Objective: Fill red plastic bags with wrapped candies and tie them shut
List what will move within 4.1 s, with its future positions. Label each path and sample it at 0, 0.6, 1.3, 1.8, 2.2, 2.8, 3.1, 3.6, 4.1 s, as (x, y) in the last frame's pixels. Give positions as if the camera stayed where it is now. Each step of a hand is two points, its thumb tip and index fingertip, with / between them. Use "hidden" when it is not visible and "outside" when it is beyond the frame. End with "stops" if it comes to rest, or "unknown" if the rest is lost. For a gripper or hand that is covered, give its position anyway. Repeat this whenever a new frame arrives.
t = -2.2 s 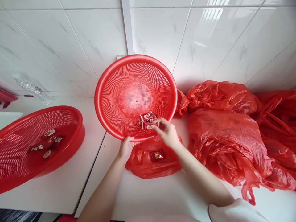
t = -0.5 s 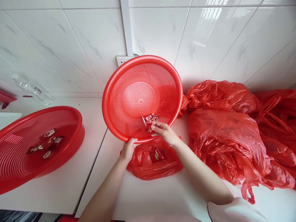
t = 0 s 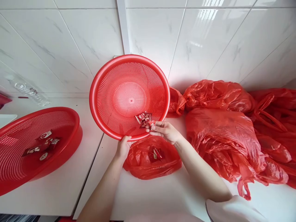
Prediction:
red plastic colander basket: (130, 97) (135, 99) (143, 99) (140, 99) (131, 98) (144, 99) (130, 98) (121, 94) (160, 74)
small red wrapped candy: (151, 125) (149, 152) (149, 152) hidden hidden hidden hidden hidden hidden
dark red wrapped candy: hidden (145, 125) (152, 126) (147, 160) (147, 160) (147, 160) (147, 160) hidden hidden
red and white wrapped candy: hidden hidden hidden (151, 129) (153, 127) (153, 156) stops
red candy with white ends: hidden (145, 121) (145, 121) (145, 121) (145, 121) (149, 124) (147, 134) (168, 162) (168, 162)
left hand: (131, 136)/(134, 127) (133, 137)/(136, 130) (135, 138)/(138, 132) (135, 138)/(139, 133) (131, 136)/(133, 130) (136, 139)/(140, 133) (129, 136)/(132, 131) (121, 135)/(124, 130) (70, 144)/(55, 137)
right hand: (153, 128)/(149, 125) (149, 130)/(146, 129) (154, 123)/(154, 121) (149, 134)/(148, 125) (152, 130)/(150, 131) (147, 136)/(146, 123) (149, 132)/(146, 135) (157, 132)/(154, 114) (181, 116)/(190, 108)

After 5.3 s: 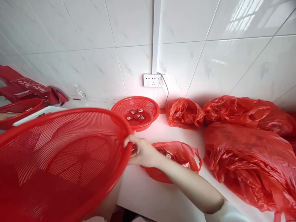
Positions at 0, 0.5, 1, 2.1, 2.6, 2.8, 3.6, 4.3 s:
red plastic colander basket: (65, 163) (72, 145) (76, 136) stops
red plastic bag: (173, 160) (173, 160) (173, 160) (171, 139) (172, 147) (169, 148) (174, 129) (178, 134)
right hand: (122, 165)/(125, 150) (95, 154)/(99, 142) (152, 159)/(147, 153) (182, 116)/(177, 110) (183, 132)/(184, 132) (179, 142)/(178, 142) (187, 116)/(184, 118) (199, 114)/(194, 115)

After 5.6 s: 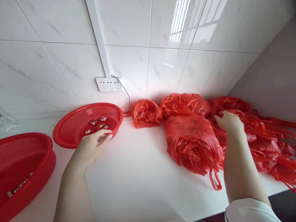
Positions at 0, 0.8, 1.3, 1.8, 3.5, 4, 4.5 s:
red plastic bag: hidden (144, 115) (144, 116) (148, 122) (129, 161) (130, 162) (128, 164)
bundle of crumpled red bags: (147, 113) (147, 113) (132, 123) hidden (137, 117) stops
left hand: (112, 137)/(112, 134) (116, 140)/(119, 138) (145, 137)/(142, 124) unknown
right hand: (213, 116)/(216, 114) (154, 111)/(153, 114) (155, 106)/(152, 109) (161, 109)/(150, 109) (141, 156)/(141, 154) (149, 167)/(137, 148) (144, 171)/(132, 150)

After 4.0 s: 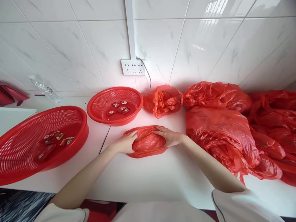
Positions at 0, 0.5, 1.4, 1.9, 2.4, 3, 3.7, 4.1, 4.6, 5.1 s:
red plastic colander basket: (115, 106) (115, 106) (116, 103) (125, 95) (139, 99) (129, 95) (130, 95) (126, 94) (132, 96) (139, 97)
white patterned candy packet: hidden hidden hidden hidden hidden (147, 124) (143, 131) stops
red candy with round logo: hidden hidden (131, 112) (131, 112) (131, 112) (131, 112) (138, 123) (145, 123) (152, 144) (152, 144)
left hand: (136, 152)/(140, 139) (142, 154)/(141, 132) (124, 126)/(124, 125) (129, 129)/(133, 124) (134, 133)/(138, 125) (130, 130)/(132, 123) (131, 131)/(133, 124) (129, 130)/(132, 122) (132, 131)/(136, 124) (135, 133)/(138, 126)
right hand: (164, 150)/(153, 132) (159, 153)/(149, 133) (155, 130)/(150, 126) (139, 125)/(138, 117) (144, 138)/(141, 127) (149, 119)/(148, 125) (141, 122)/(137, 121) (145, 121)/(144, 126) (139, 138)/(137, 127) (141, 126)/(144, 117)

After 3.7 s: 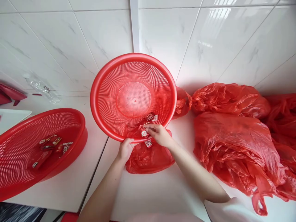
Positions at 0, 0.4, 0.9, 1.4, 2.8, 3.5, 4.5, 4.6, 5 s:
red plastic colander basket: (134, 98) (129, 96) (136, 99) (144, 101) (135, 99) (148, 100) (146, 100) (145, 100) (136, 98)
red candy with round logo: (144, 133) (151, 132) (158, 155) stops
red square candy packet: hidden hidden hidden (150, 119) (160, 120) (152, 162) stops
dark candy with white emblem: hidden hidden hidden hidden (141, 126) (145, 127) (150, 148) stops
red candy with white label: (155, 117) (155, 117) (155, 117) (155, 117) (155, 117) (155, 117) (153, 126) (153, 127) (153, 130)
left hand: (134, 138)/(137, 130) (132, 137)/(135, 128) (136, 139)/(140, 130) (139, 141)/(142, 133) (135, 139)/(137, 128) (140, 142)/(143, 132) (138, 141)/(140, 136) (137, 141)/(140, 137) (134, 138)/(137, 131)
right hand: (146, 129)/(141, 127) (151, 129)/(149, 133) (144, 147)/(141, 135) (146, 133)/(148, 122) (159, 120)/(155, 117) (147, 134)/(144, 127) (152, 131)/(152, 122) (152, 135)/(149, 127) (154, 130)/(152, 133)

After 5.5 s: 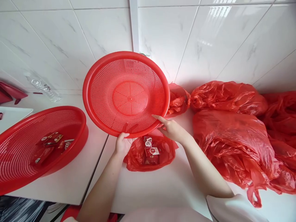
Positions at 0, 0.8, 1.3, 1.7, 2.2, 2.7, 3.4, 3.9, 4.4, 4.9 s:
red plastic colander basket: (43, 147) (25, 153) (107, 109) (114, 109) (121, 109) stops
red plastic colander basket: (127, 94) (189, 48) (197, 45) hidden outside outside stops
red plastic bag: (150, 154) (150, 154) (150, 154) (150, 154) (150, 154) (150, 154) (154, 154) (150, 153) (162, 167) (155, 153)
left hand: (130, 133)/(134, 128) (76, 147)/(76, 139) (115, 128)/(122, 120) unknown
right hand: (159, 128)/(152, 117) (195, 109)/(204, 101) (201, 110)/(211, 102) (130, 157)/(131, 143) (74, 177)/(76, 159) (130, 161)/(127, 155) (188, 123)/(183, 121) (175, 133)/(164, 134) (262, 144)/(238, 132) (190, 139)/(187, 136)

